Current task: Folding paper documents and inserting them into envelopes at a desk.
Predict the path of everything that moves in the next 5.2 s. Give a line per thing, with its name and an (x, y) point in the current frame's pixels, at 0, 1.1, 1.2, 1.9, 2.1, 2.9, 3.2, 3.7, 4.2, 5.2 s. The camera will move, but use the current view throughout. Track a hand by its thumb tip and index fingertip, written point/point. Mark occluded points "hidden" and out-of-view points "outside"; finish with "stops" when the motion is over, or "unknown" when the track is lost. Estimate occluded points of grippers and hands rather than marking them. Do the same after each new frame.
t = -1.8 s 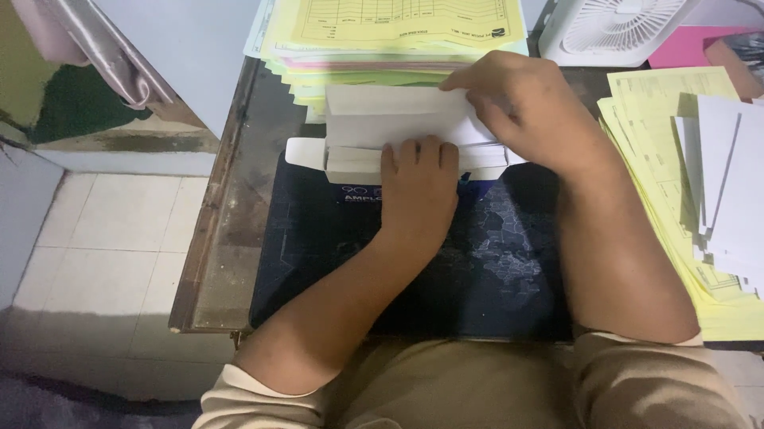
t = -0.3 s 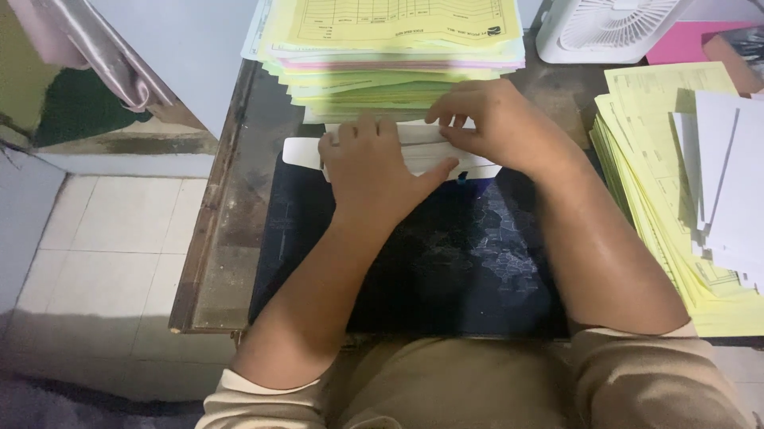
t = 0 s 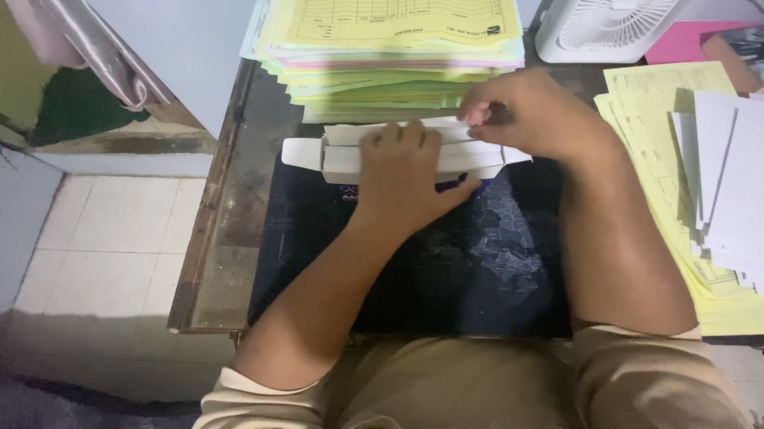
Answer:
blue and white envelope box: (408, 160) (321, 172) (264, 170) (217, 190) stops
white envelope: (723, 162) (723, 162) (723, 162) (723, 162) (723, 162) (723, 162) outside (697, 52) (487, 116) (491, 120)
left hand: (478, 179)/(429, 143) (338, 172)/(342, 136) (289, 164)/(283, 127) (264, 175)/(199, 98) (380, 112)/(373, 118) (477, 209)/(482, 207) (477, 213)/(481, 211) (496, 186)/(492, 148) (429, 132)/(432, 125) (443, 138)/(441, 125)
right hand: (473, 132)/(463, 124) (500, 99)/(478, 95) (496, 99)/(480, 99) (482, 111)/(471, 110) (537, 130)/(526, 108) (699, 213)/(749, 188) (738, 215)/(750, 184) (700, 89)/(715, 19) (475, 134)/(471, 123) (468, 140)/(463, 123)

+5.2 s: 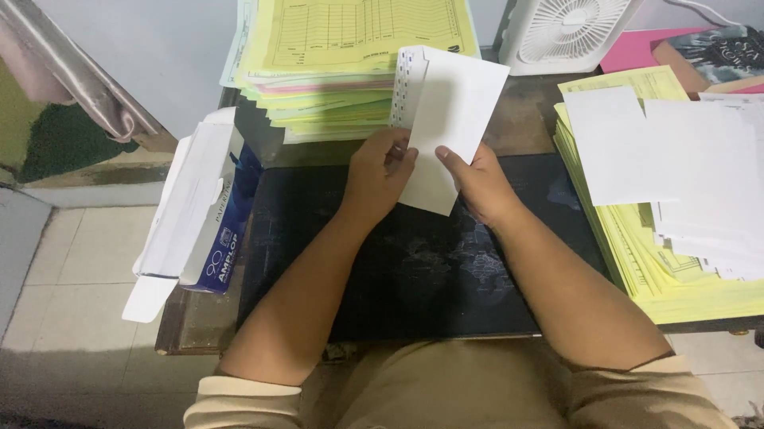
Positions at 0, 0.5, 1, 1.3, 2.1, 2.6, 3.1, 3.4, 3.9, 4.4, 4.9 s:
white envelope: (448, 129) (446, 131) (510, 121) (520, 139) (524, 155) stops
pale green printed form: hidden (407, 130) (383, 134) (392, 138) (412, 142) (421, 147) (419, 146) (409, 169) (428, 210) (435, 206) (449, 212)
left hand: (414, 149)/(411, 137) (416, 145)/(409, 143) (367, 137)/(376, 123) (375, 141)/(388, 132) (419, 147)/(409, 146) (423, 141)/(417, 140) (361, 124)/(373, 131) (368, 137)/(361, 135) (380, 170)/(375, 152) (436, 224)/(407, 169) (430, 261)/(422, 215)
right hand: (437, 149)/(432, 135) (448, 137)/(449, 127) (539, 121)/(579, 76) (553, 142)/(569, 103) (430, 167)/(433, 142) (432, 152)/(429, 128) (466, 143)/(462, 132) (457, 159)/(465, 167) (466, 216)/(479, 173) (445, 236)/(442, 201) (465, 238)/(455, 208)

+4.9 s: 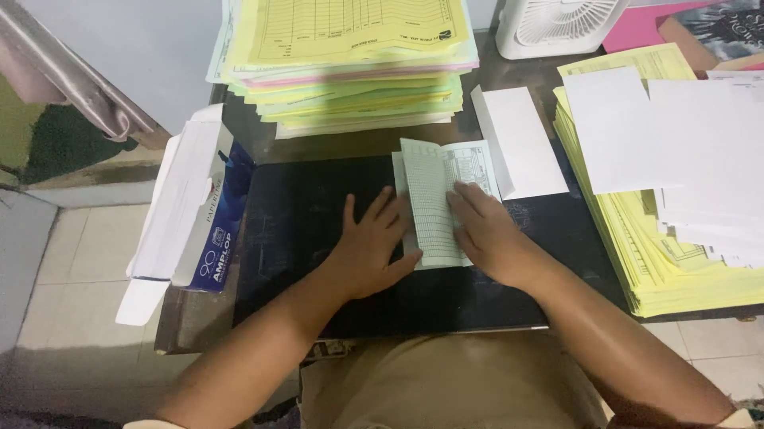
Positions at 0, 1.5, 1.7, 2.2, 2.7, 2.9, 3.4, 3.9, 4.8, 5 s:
pale green printed form: (442, 203) (403, 212) stops
left hand: (424, 253)/(415, 206) (383, 235)/(357, 193) (386, 225)/(355, 187) (396, 222)/(377, 171) (365, 198)/(328, 166) (411, 227)/(415, 183) (387, 257)/(360, 174) (376, 264)/(347, 172) (409, 267)/(409, 191) (409, 270)/(403, 187)
right hand: (460, 229)/(450, 198) (460, 246)/(456, 214) (446, 223)/(453, 203) (402, 209)/(416, 167) (430, 194)/(442, 157) (428, 194)/(441, 157) (433, 197)/(445, 160) (433, 263)/(429, 183) (439, 251)/(435, 170) (403, 256)/(397, 186)

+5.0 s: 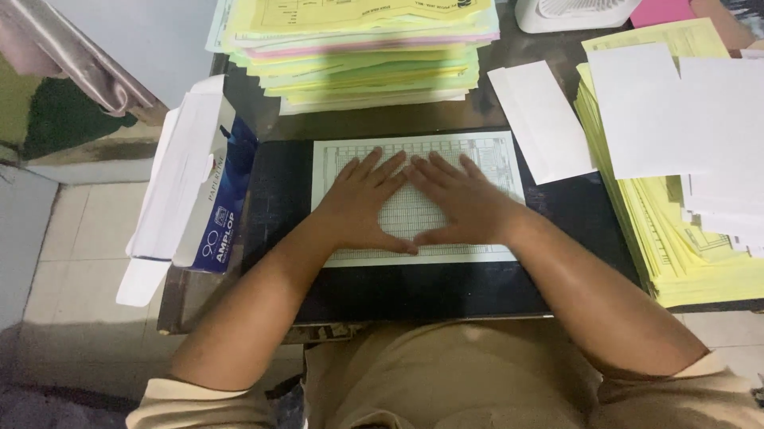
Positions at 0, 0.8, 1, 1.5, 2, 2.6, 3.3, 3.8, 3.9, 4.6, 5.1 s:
left hand: (418, 256)/(412, 168) (427, 221)/(422, 162) (413, 237)/(397, 158) (399, 198)/(399, 166) (386, 253)/(365, 155) (422, 232)/(413, 165) (392, 193)/(341, 144) (431, 231)/(437, 176) (429, 224)/(418, 168) (383, 182)/(334, 144) (422, 218)/(401, 158)
right hand: (412, 241)/(406, 168) (417, 220)/(421, 162) (435, 231)/(442, 160) (450, 183)/(442, 159) (460, 246)/(460, 159) (424, 219)/(424, 164) (425, 206)/(430, 155) (438, 180)/(465, 139) (441, 179)/(466, 140) (432, 187)/(454, 145) (422, 198)/(433, 154)

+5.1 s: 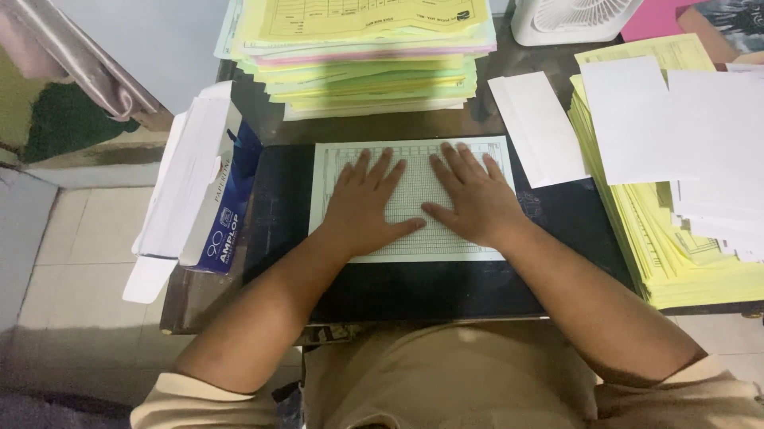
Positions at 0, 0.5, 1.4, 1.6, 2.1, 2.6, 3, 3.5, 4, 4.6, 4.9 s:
pale green printed form: (413, 199) (413, 199) (413, 199) (413, 199) (404, 193) (409, 194) (397, 177) (413, 158) (371, 4) outside outside
left hand: (421, 221)/(401, 163) (425, 228)/(422, 167) (416, 214)/(394, 163) (395, 195)/(365, 150) (353, 163)/(341, 151) (347, 160)/(318, 115) (336, 140)/(336, 117) (350, 175)/(337, 129) outside (362, 47)/(349, 36) (361, 51)/(339, 26)
right hand: (422, 202)/(433, 160) (423, 200)/(426, 157) (424, 202)/(438, 158) (433, 197)/(452, 153) (473, 157)/(484, 128) (472, 160)/(486, 121) (466, 152)/(502, 101) (507, 122)/(541, 81) outside outside (414, 23)/(430, 40)

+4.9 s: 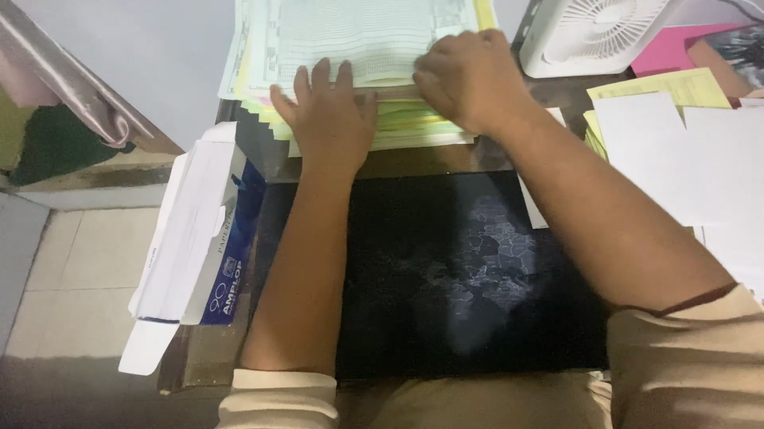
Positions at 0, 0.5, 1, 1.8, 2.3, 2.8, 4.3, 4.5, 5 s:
blue and white envelope box: (198, 238) (198, 238) (198, 238) (198, 238) (198, 238) (201, 232) (436, 244) (446, 237) (445, 229)
white envelope: (549, 167) (549, 167) (552, 169) (505, 218) (475, 243) (457, 235) (485, 191) (492, 190) (560, 177)
left hand: (371, 92)/(348, 66) (390, 94)/(349, 52) (443, 80)/(449, 77) (496, 184)/(486, 155) (453, 214)/(452, 197) (268, 210)/(187, 153) (466, 261)/(523, 224) (480, 252)/(513, 212) (459, 259)/(461, 216)
right hand: (427, 66)/(444, 83) (431, 111)/(430, 54) (540, 187)/(553, 164) (513, 182)/(503, 163) (496, 206)/(495, 202) (483, 223)/(494, 218) (526, 180)/(526, 168) (532, 177)/(532, 164) (607, 175)/(604, 153)

